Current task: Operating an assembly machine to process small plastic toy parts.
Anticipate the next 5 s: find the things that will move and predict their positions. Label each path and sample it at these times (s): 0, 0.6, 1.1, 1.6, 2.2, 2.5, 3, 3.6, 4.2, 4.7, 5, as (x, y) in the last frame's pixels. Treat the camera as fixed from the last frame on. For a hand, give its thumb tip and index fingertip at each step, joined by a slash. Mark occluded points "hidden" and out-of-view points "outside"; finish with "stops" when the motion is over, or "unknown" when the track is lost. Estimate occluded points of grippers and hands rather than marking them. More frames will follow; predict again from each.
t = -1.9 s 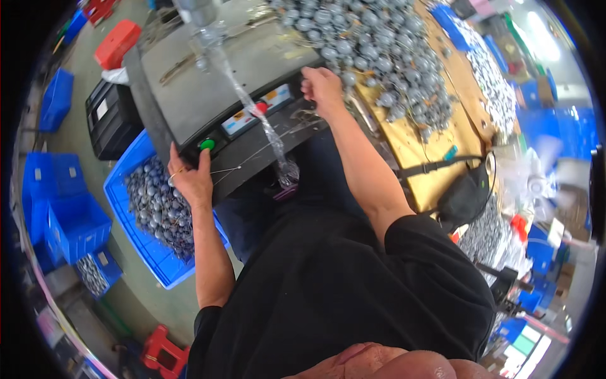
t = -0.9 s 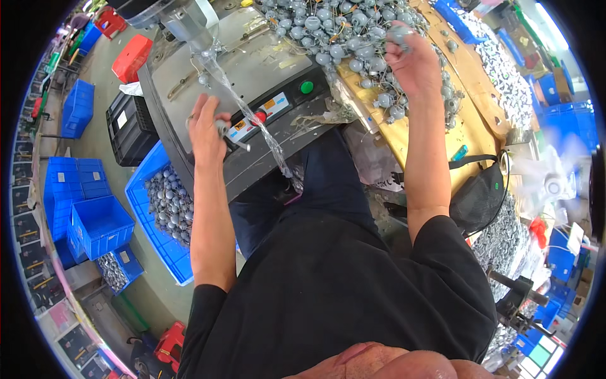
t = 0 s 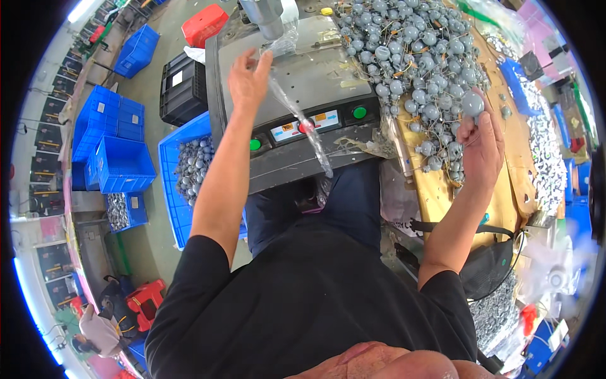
clear plastic film strip: (295, 112) (295, 112) (295, 112) (295, 112) (295, 112) (260, 118) (342, 101) (331, 98) (351, 96) (327, 113) (314, 102)
gray plastic ball part with wire: hidden hidden hidden hidden hidden (218, 111) (331, 115) (262, 145) (222, 166) stops
gray plastic ball part with wire: (275, 46) (271, 44) (263, 50) (192, 123) hidden hidden hidden hidden hidden hidden hidden
gray plastic ball part with wire: (472, 105) (406, 176) (339, 211) (317, 223) (308, 229) (307, 234) (316, 232) (269, 53) (274, 48) stops
left hand: (265, 52)/(257, 54) (283, 46)/(270, 44) (269, 41)/(269, 45) (185, 100)/(191, 99) (194, 123)/(195, 122) (259, 87)/(247, 98) (345, 112)/(339, 99) (238, 159)/(222, 143) (259, 152)/(235, 136) stops
right hand: (487, 113)/(472, 93) (420, 166)/(407, 159) (345, 201)/(340, 200) (319, 218)/(317, 215) (309, 225)/(309, 221) (308, 230)/(308, 226) (321, 227)/(322, 223) (279, 56)/(282, 50) (326, 59)/(332, 44) (293, 66)/(299, 67) (315, 105)/(318, 104)

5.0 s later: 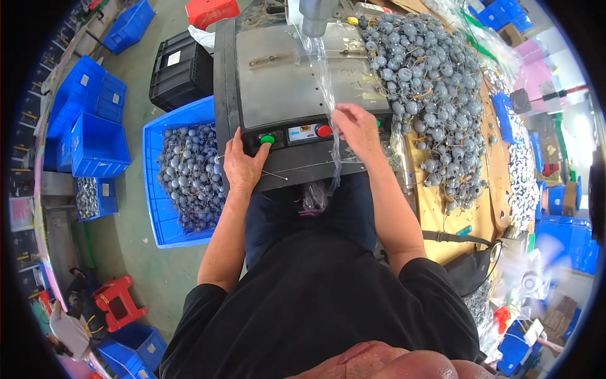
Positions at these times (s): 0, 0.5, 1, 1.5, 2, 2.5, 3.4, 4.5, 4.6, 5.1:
clear plastic film strip: (330, 106) (329, 113) (319, 113) (332, 90) (369, 83) (392, 69) (386, 93) stops
gray plastic ball part with wire: (223, 159) (222, 159) hidden hidden hidden hidden (162, 130) (301, 189) (297, 190) (312, 157)
gray plastic ball part with wire: (312, 44) (312, 44) (312, 44) (312, 44) (312, 44) (310, 44) (192, 115) hidden hidden hidden
left hand: (267, 143)/(239, 127) (266, 143)/(239, 127) (286, 85)/(270, 61) (322, 56)/(303, 42) (309, 59)/(293, 38) (319, 53)/(307, 40) (173, 121)/(159, 123) (303, 171)/(309, 152) (298, 169)/(305, 154) (306, 180)/(313, 178)
right hand: (338, 111)/(338, 109) (372, 117)/(370, 120) (318, 143)/(318, 139) (341, 122)/(333, 119) (389, 103)/(379, 103) (414, 96)/(404, 95) (408, 117)/(426, 107) (302, 174)/(304, 178) (302, 180)/(302, 180) (323, 151)/(323, 149)

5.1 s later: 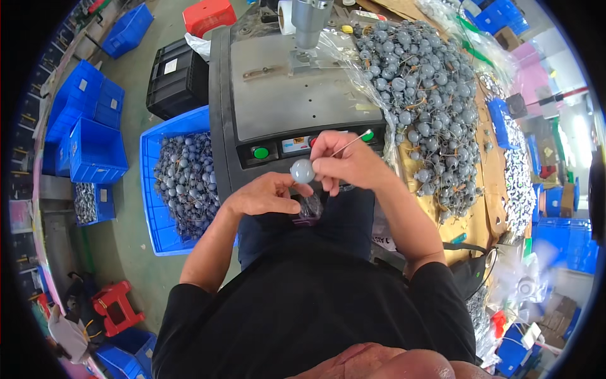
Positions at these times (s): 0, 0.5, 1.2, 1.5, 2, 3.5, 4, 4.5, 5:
clear plastic film strip: (377, 99) (377, 99) (357, 111) (356, 107) (297, 130) (299, 132) (345, 122) (327, 118) (327, 118)
gray plastic ball part with wire: (302, 171) (303, 55) (303, 56) (303, 56) (303, 56) (303, 56) (303, 56) (304, 59) (248, 151)
gray plastic ball part with wire: hidden hidden hidden hidden hidden (378, 146) (406, 139) (424, 175) (403, 171)
left hand: (298, 193)/(305, 190) (275, 45)/(276, 34) (256, 154)/(232, 130) (258, 155)/(232, 132) (256, 154)/(231, 133) (304, 88)/(289, 89) (350, 94)/(349, 86) (334, 91)/(335, 79) (244, 134)/(233, 148)
right hand: (313, 165)/(314, 162) (314, 63)/(316, 59) (347, 80)/(349, 77) (344, 68)/(349, 72) (323, 125)/(328, 118) (371, 147)/(378, 136) (411, 130)/(401, 123) (426, 157)/(412, 152) (392, 155)/(399, 149)

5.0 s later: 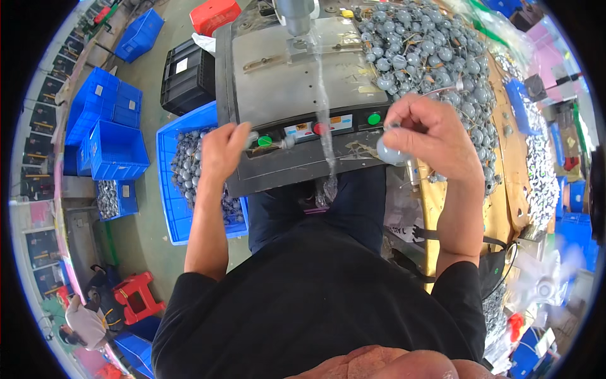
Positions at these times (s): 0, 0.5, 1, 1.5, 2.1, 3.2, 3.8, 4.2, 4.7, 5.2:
clear plastic film strip: (323, 106) (323, 106) (323, 106) (346, 119) (315, 118) (313, 116) (372, 102) stops
gray plastic ball part with wire: (392, 149) (295, 47) (301, 43) (301, 42) (301, 42) (301, 42) (301, 42) (336, 83) (186, 149) hidden
gray plastic ball part with wire: hidden hidden hidden hidden hidden (323, 189) (303, 211) (315, 212) (278, 112) (303, 43)
left hand: (244, 124)/(236, 138) (234, 154)/(217, 141) (268, 144)/(238, 127) (267, 143)/(237, 126) (264, 143)/(236, 126) (322, 66)/(310, 69) (353, 76)/(364, 58) (347, 87)/(334, 84) (193, 150)/(182, 143) (267, 151)/(239, 133)
right hand: (383, 133)/(393, 127) (308, 49)/(311, 45) (317, 48)/(322, 41) (320, 66)/(325, 64) (366, 105)/(365, 111) (322, 195)/(322, 191) (301, 220)/(305, 213) (323, 214)/(321, 207) (296, 114)/(300, 107) (312, 44)/(314, 40)

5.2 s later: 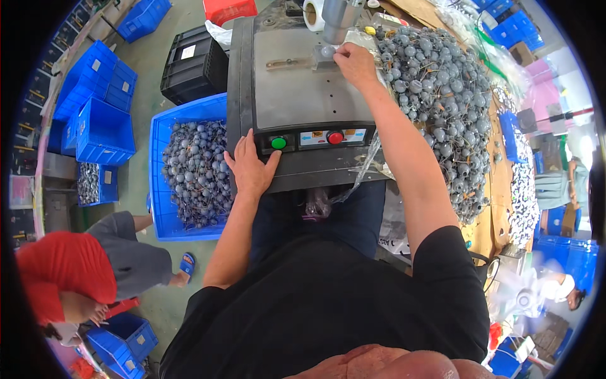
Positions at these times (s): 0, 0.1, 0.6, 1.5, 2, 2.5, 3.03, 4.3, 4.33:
clear plastic film strip: (375, 142) (375, 142) (363, 140) (296, 108) (296, 108) (333, 121) (302, 111) stops
gray plastic ball part with wire: hidden hidden hidden hidden (478, 203) (517, 195) (491, 186) (315, 144) (307, 152)
left hand: (275, 153)/(249, 130) (274, 153)/(249, 131) (278, 145)/(248, 125) (271, 143)/(257, 127) (273, 122)/(256, 103) (337, 82)/(328, 82) (358, 78)/(347, 65) (198, 140)/(179, 136) (204, 134)/(184, 127)
right hand: (337, 55)/(338, 51) (341, 57)/(344, 52) (341, 85)/(342, 87) (469, 160)/(472, 155) (472, 204)/(478, 195) (522, 181)/(518, 173) (492, 181)/(488, 168) (331, 147)/(337, 137) (324, 151)/(330, 140)

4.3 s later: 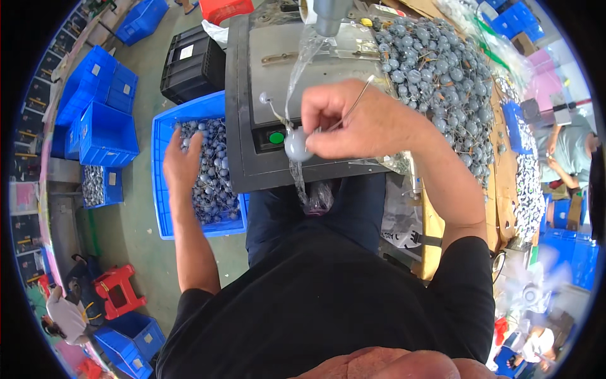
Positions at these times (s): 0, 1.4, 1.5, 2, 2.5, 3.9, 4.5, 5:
clear plastic film strip: (288, 104) (288, 104) (288, 104) (288, 104) (366, 114) (305, 116) (352, 119) (375, 97)
gray plastic ball part with wire: (298, 145) (324, 90) (324, 65) (320, 44) stops
gray plastic ball part with wire: hidden hidden hidden hidden hidden (483, 196) (506, 172) (472, 170)
left hand: (200, 134)/(181, 128) (312, 79)/(325, 103) (295, 60)/(311, 80) (265, 52)/(261, 45) (268, 142)/(242, 119) (256, 123)/(240, 103) (378, 60)/(367, 61) (359, 81)/(358, 65)
right hand: (315, 144)/(321, 132) (338, 98)/(342, 91) (339, 74)/(344, 69) (331, 51)/(336, 47) (353, 78)/(357, 82) (492, 194)/(491, 200) (510, 176)/(505, 160) (479, 181)/(475, 156)

